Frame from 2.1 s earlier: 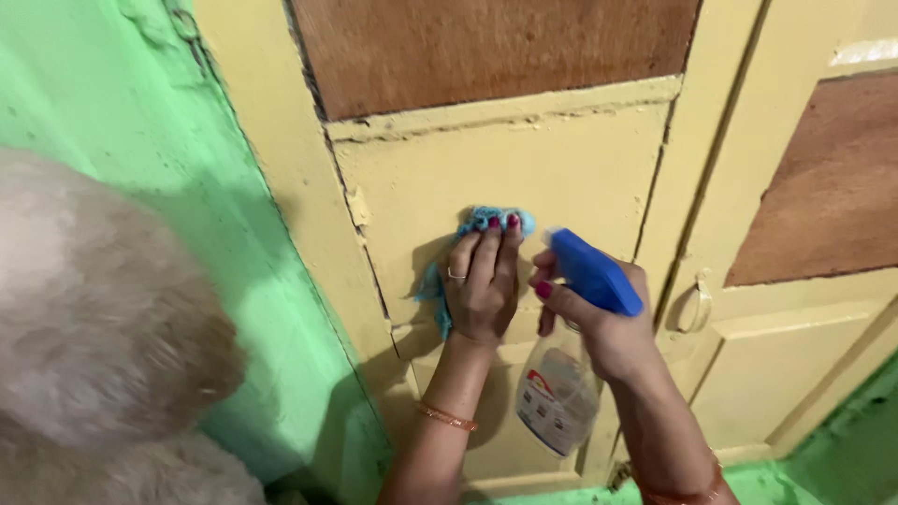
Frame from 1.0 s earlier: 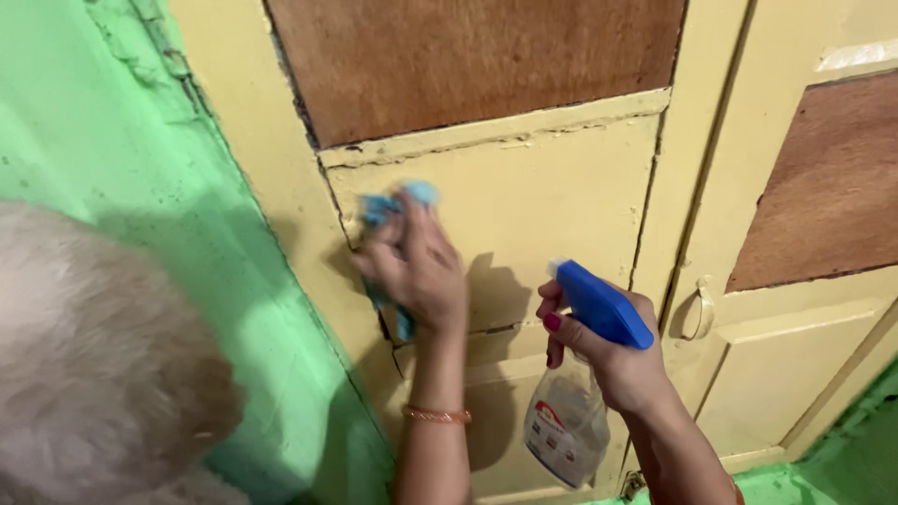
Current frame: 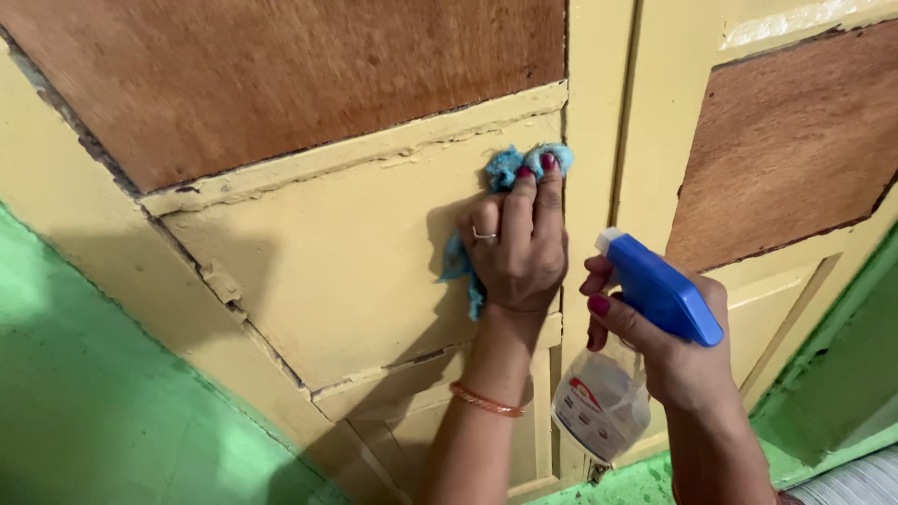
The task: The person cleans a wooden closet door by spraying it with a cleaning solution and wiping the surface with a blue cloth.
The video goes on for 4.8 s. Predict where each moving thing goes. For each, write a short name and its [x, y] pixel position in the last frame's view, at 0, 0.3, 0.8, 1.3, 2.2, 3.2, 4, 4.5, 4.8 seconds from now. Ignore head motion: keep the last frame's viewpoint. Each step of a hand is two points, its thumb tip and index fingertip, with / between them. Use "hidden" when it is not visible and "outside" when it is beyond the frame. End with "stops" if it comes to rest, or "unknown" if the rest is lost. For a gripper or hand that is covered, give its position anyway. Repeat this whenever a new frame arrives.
blue cloth: [502, 174] [216, 241] [475, 158] [480, 316] [299, 375] [173, 290] [272, 377] [115, 247] [228, 326]
clear spray bottle with blue trigger head: [615, 368] [618, 367] [640, 370] [624, 385] [499, 462] [412, 498] [444, 474] [460, 480] [475, 490]
left hand: [541, 185]/[542, 161] [262, 229]/[250, 231] [528, 144]/[511, 124] [556, 312]/[564, 296] [304, 390]/[295, 381] [193, 286]/[148, 271] [303, 387]/[283, 361] [180, 244]/[135, 207] [288, 329]/[272, 298]
right hand: [595, 303]/[596, 271] [609, 303]/[604, 264] [617, 319]/[615, 280] [600, 330]/[600, 292] [456, 415]/[440, 381] [369, 437]/[356, 409] [415, 432]/[404, 403] [429, 431]/[414, 401] [436, 438]/[414, 410]

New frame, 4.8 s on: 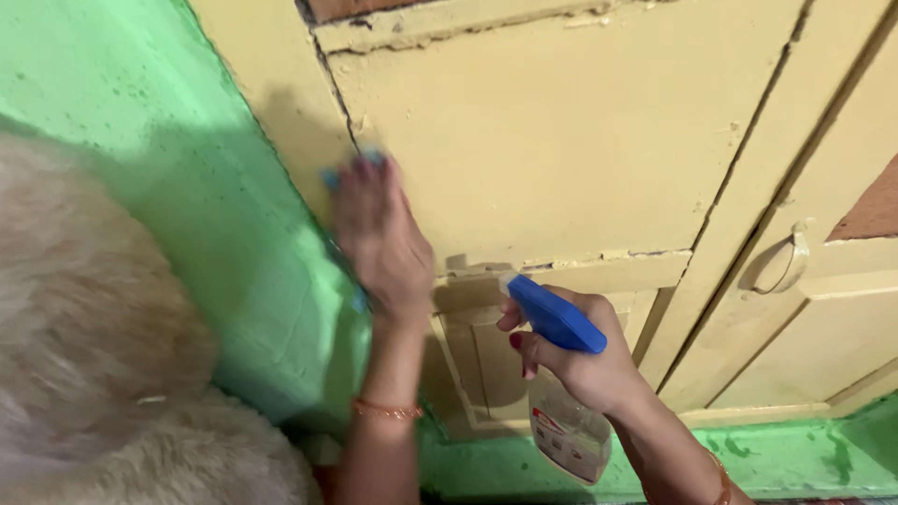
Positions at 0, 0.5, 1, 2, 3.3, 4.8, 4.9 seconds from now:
blue cloth: [337, 182] [397, 302] [400, 278] [561, 258] [561, 288] [540, 270] [537, 269]
clear spray bottle with blue trigger head: [564, 404] [516, 403] [524, 392] [652, 387] [680, 383] [673, 408] [676, 404]
left hand: [394, 200]/[384, 160] [377, 314]/[358, 289] [407, 301]/[373, 264] [570, 285]/[549, 247] [645, 285]/[651, 263] [592, 279]/[592, 265] [592, 280]/[591, 264]
right hand: [528, 345]/[508, 312] [467, 339]/[463, 326] [493, 321]/[494, 313] [650, 305]/[650, 304] [664, 305]/[668, 302] [632, 326]/[635, 326] [639, 321]/[642, 320]

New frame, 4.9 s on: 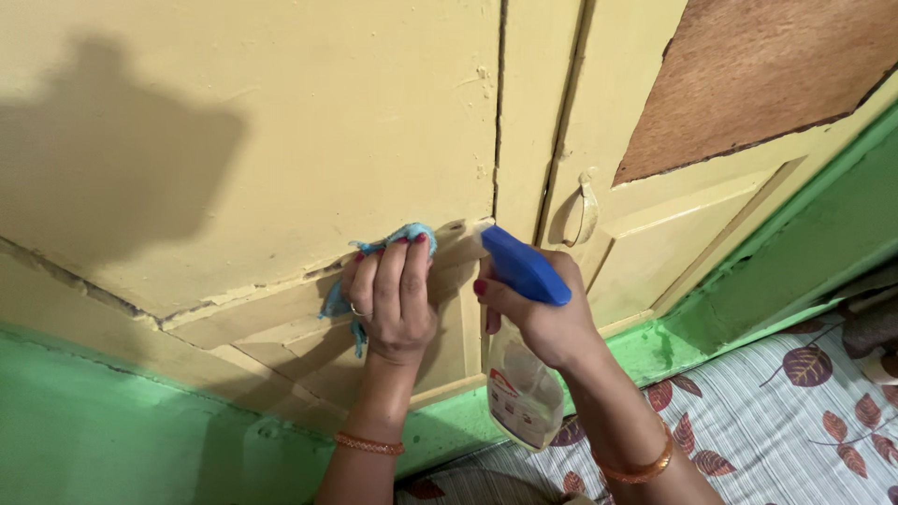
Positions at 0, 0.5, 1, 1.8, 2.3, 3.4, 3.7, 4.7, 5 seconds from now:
blue cloth: [368, 255] [376, 273] [332, 259] [303, 273] [270, 318] [219, 301] [219, 297] [237, 278] [232, 277]
clear spray bottle with blue trigger head: [522, 362] [536, 338] [489, 357] [429, 381] [444, 373] [367, 396] [353, 388] [378, 379] [382, 374]
left hand: [429, 253]/[423, 238] [467, 233]/[462, 214] [345, 275]/[333, 247] [319, 284]/[304, 263] [332, 282]/[336, 252] [205, 322]/[192, 297] [220, 311]/[197, 291] [230, 294]/[226, 278] [237, 300]/[229, 280]
right hand: [477, 288]/[482, 286] [508, 271]/[510, 260] [436, 298]/[436, 283] [371, 313]/[368, 299] [388, 303]/[390, 292] [292, 338]/[290, 330] [272, 329]/[273, 322] [324, 315]/[323, 301] [333, 313]/[331, 299]

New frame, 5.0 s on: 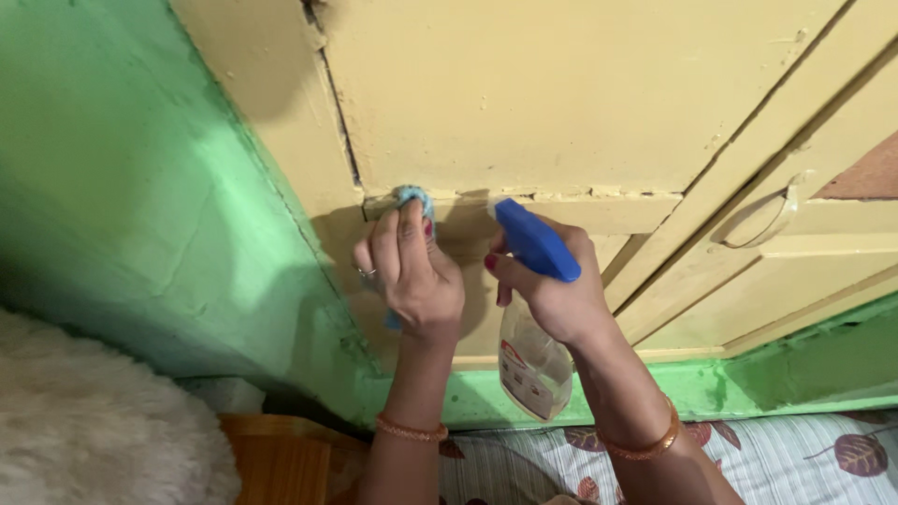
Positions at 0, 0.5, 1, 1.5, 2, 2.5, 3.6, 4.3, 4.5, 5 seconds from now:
blue cloth: [411, 201] [422, 203] [352, 230] [353, 194] [388, 198] [514, 200] [534, 229] [560, 186] [573, 215] [368, 198]
clear spray bottle with blue trigger head: [530, 337] [536, 336] [496, 345] [458, 336] [528, 350] [629, 348] [656, 334] [653, 331] [656, 328] [640, 335]
left hand: [408, 223]/[407, 202] [411, 216]/[414, 199] [330, 236]/[319, 212] [338, 210]/[326, 178] [388, 213]/[374, 188] [529, 210]/[511, 198] [610, 228]/[612, 209] [584, 197]/[571, 181] [635, 215]/[637, 191] [382, 211]/[371, 196]
right hand: [497, 263]/[497, 250] [499, 263]/[498, 249] [439, 284]/[435, 267] [401, 252]/[406, 248] [493, 276]/[494, 260] [606, 258]/[611, 259] [655, 256]/[658, 244] [651, 267]/[651, 247] [654, 266]/[656, 245] [631, 278]/[631, 261]

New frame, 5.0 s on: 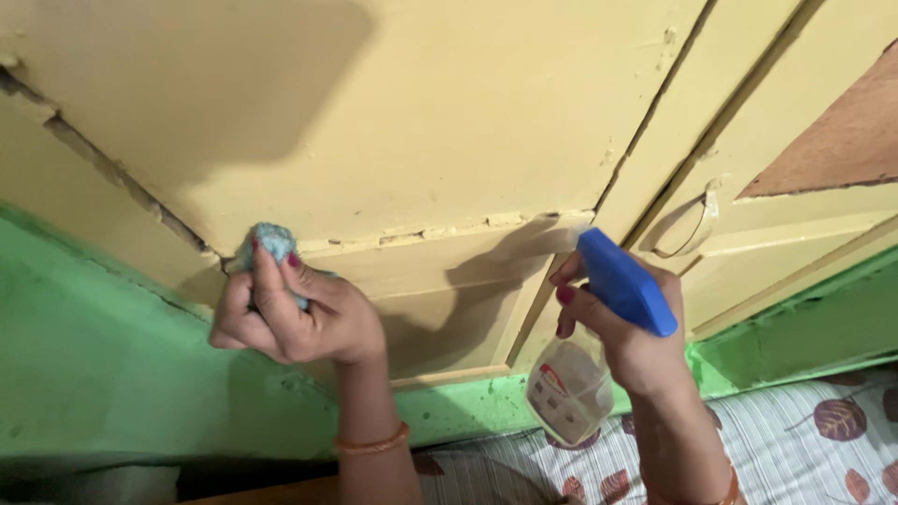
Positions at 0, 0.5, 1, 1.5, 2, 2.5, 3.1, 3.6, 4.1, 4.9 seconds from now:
blue cloth: [272, 250] [460, 256] [413, 346] [539, 321] [555, 314] [584, 230] [525, 275] [370, 258] [574, 231] [532, 232]
clear spray bottle with blue trigger head: [581, 358] [555, 356] [522, 372] [517, 377] [511, 368] [453, 351] [403, 405] [372, 412] [354, 420] [371, 418]
left hand: [289, 262]/[276, 246] [491, 290]/[466, 244] [545, 391]/[513, 319] [538, 399]/[531, 331] [541, 332]/[490, 278] [478, 296]/[473, 277] [414, 368]/[403, 346] [393, 379]/[368, 366] [380, 402]/[339, 386] [398, 420]/[363, 391]
right hand: [567, 298]/[565, 280] [530, 302]/[532, 274] [492, 304]/[501, 267] [582, 340]/[483, 269] [576, 344]/[489, 294] [555, 270]/[617, 240] [487, 293]/[488, 269] [341, 308]/[323, 287] [573, 239]/[584, 211] [548, 253]/[559, 232]

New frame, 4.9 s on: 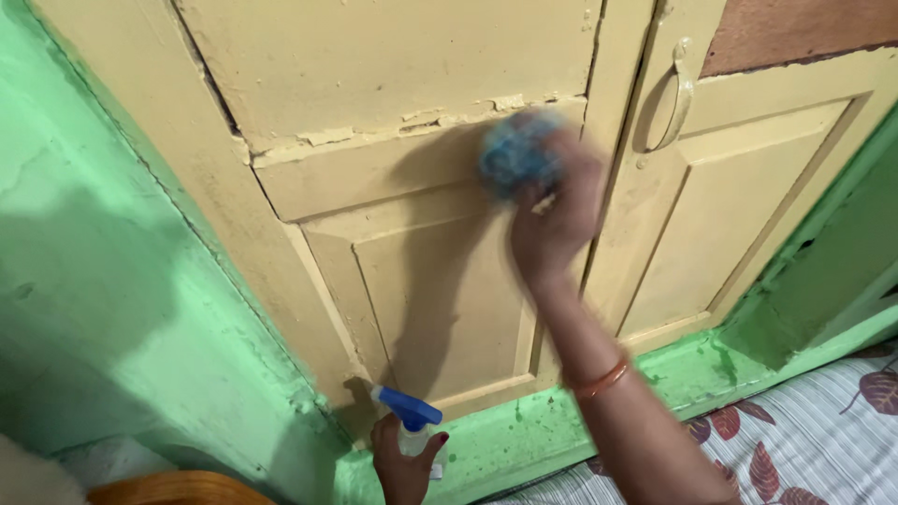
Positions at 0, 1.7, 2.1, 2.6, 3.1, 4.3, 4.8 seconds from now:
blue cloth: [519, 154] outside outside outside [411, 15] outside outside
clear spray bottle with blue trigger head: [415, 435] outside stops
left hand: [444, 438]/[404, 413] [277, 100]/[185, 21] [299, 105]/[210, 30] [292, 110]/[204, 32] [282, 101]/[202, 34] [205, 25]/outside [180, 36]/outside
right hand: [540, 176]/[541, 140] outside outside outside [415, 68]/[376, 37] outside outside

